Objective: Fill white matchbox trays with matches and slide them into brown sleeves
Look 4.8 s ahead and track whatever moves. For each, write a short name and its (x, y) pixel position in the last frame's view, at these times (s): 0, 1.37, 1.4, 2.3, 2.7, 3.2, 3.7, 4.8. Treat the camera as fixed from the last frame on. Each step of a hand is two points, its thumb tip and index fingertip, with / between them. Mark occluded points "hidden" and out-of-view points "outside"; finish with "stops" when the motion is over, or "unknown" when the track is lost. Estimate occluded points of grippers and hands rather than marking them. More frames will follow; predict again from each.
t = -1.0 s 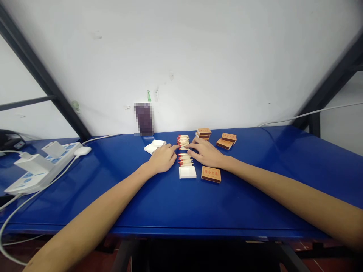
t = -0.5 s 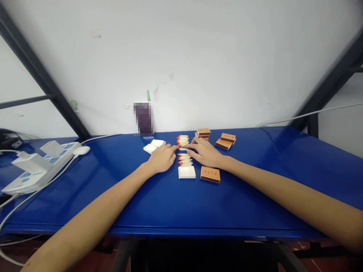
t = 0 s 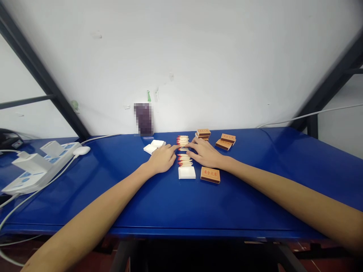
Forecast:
left hand: (174, 153)/(179, 147) (176, 153)/(181, 154) (176, 153)/(181, 154) (187, 170)/(184, 153) (186, 163)/(183, 155) (185, 161)/(183, 159) (185, 160)/(184, 160) (187, 163)/(182, 165)
right hand: (187, 151)/(184, 148) (186, 153)/(184, 156) (186, 153)/(184, 156) (186, 168)/(183, 156) (185, 162)/(184, 156) (187, 160)/(184, 152) (185, 161)/(184, 158) (186, 158)/(185, 159)

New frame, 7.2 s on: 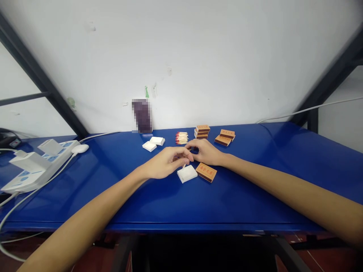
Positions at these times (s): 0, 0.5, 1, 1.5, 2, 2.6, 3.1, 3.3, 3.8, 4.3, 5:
white matchbox tray: (187, 174) (188, 173) (185, 166) stops
left hand: (189, 161)/(192, 163) (189, 169)/(193, 172) (185, 169)/(191, 170) (179, 155)/(182, 149) (184, 156)/(188, 156) stops

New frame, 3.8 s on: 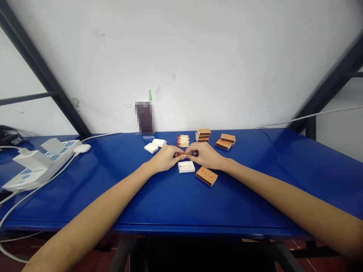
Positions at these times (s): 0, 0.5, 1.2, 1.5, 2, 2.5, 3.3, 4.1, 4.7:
left hand: (186, 157)/(185, 158) (185, 158)/(186, 159) (187, 157)/(187, 158) (188, 157)/(188, 158) (187, 157)/(188, 158) (187, 156)/(188, 157) (186, 156)/(187, 155) (186, 157)/(188, 156) (184, 167)/(188, 161)
right hand: (186, 155)/(184, 158) (187, 155)/(185, 157) (187, 157)/(185, 157) (190, 157)/(185, 157) (190, 156)/(184, 158) (186, 156)/(185, 158) (187, 156)/(185, 157) (188, 157)/(187, 159) (186, 166)/(187, 168)

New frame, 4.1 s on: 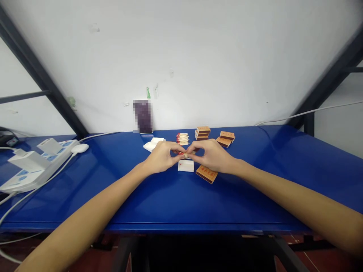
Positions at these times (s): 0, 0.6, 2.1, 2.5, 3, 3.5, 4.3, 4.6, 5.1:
bunch of red-tipped matches: (185, 156) (186, 162) (187, 164) stops
left hand: (185, 155)/(187, 154) (184, 166)/(187, 159) (183, 167)/(183, 163) (184, 167)/(183, 167) (183, 165)/(190, 161) (180, 167)/(187, 169) (184, 168)/(186, 165) (184, 162)/(185, 158) (185, 157)/(185, 154)
right hand: (187, 156)/(186, 157) (186, 165)/(186, 166) (195, 161)/(193, 161) (192, 163)/(193, 164) (189, 161)/(194, 164) (191, 166)/(192, 167) (190, 163)/(191, 165) (190, 155)/(188, 156) (185, 156)/(182, 154)

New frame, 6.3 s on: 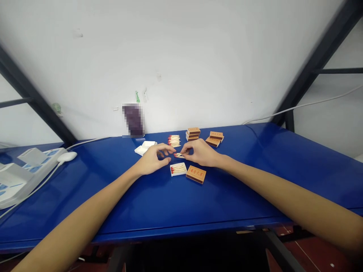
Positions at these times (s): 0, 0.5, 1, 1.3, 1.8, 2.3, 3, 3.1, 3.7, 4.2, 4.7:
single red-tipped match: hidden (178, 157) (178, 157) (178, 157) (178, 157) (181, 157) (185, 156) (185, 156) (185, 155) (186, 153) (185, 150)
left hand: (171, 158)/(175, 153) (173, 157)/(175, 159) (174, 166)/(177, 166) (176, 165)/(177, 165) (181, 165)/(180, 163) (182, 162)/(191, 162) (178, 164)/(192, 168) (178, 166)/(192, 170) (181, 165)/(188, 162) (183, 170)/(190, 163) (171, 153)/(174, 159)
right hand: (184, 155)/(181, 157) (183, 168)/(180, 170) (181, 167)/(178, 170) (180, 169)/(178, 171) (187, 154)/(182, 155) (183, 157)/(184, 157) (187, 157)/(187, 159) (187, 157)/(187, 159) (189, 154)/(189, 156) (190, 154)/(191, 155) (189, 151)/(190, 154)

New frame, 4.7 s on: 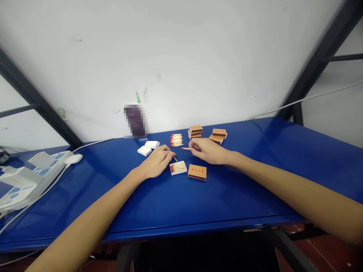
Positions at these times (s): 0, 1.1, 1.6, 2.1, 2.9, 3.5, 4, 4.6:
white matchbox tray: (178, 168) (180, 168) (179, 166) (179, 168) (181, 168) (183, 170) (183, 167) (188, 154)
brown matchbox sleeve: (197, 172) (197, 172) (195, 164) (193, 167) (194, 167) (195, 167) (194, 165) (193, 154)
left hand: (173, 152)/(177, 158) (182, 165)/(179, 167) (180, 172)/(178, 164) (183, 174)/(180, 167) (183, 174)/(183, 166) (186, 176)/(185, 167) (188, 175)/(183, 166) (177, 163)/(178, 159)
right hand: (191, 150)/(193, 152) (191, 151)/(191, 155) (194, 171)/(198, 165) (192, 175)/(194, 166) (192, 176)/(192, 166) (194, 176)/(194, 167) (192, 173)/(190, 166) (191, 158)/(189, 153)

